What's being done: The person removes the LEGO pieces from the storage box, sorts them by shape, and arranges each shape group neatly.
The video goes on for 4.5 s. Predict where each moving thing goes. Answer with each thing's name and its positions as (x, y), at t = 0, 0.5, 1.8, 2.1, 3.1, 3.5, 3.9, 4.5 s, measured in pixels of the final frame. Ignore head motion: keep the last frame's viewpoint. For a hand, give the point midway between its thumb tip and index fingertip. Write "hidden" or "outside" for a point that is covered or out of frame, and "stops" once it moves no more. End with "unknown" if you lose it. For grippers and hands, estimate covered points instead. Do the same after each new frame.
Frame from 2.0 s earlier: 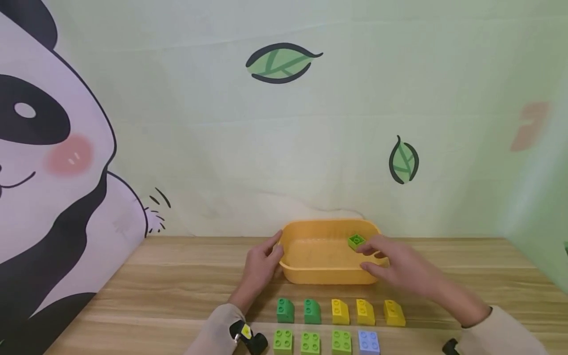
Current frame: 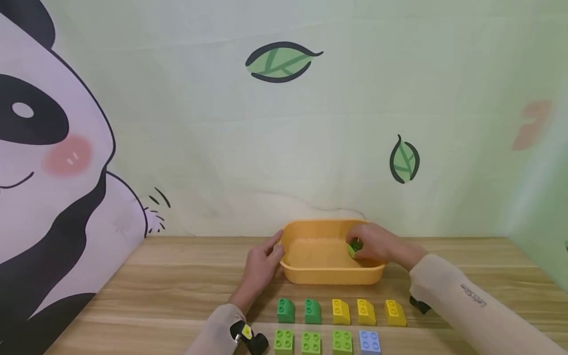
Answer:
lime green square LEGO brick: (354, 248) (346, 243) (383, 282) (391, 292) (404, 338) (403, 341) stops
right hand: (341, 245) (336, 239) (371, 275) (377, 284) (392, 325) (388, 329) stops

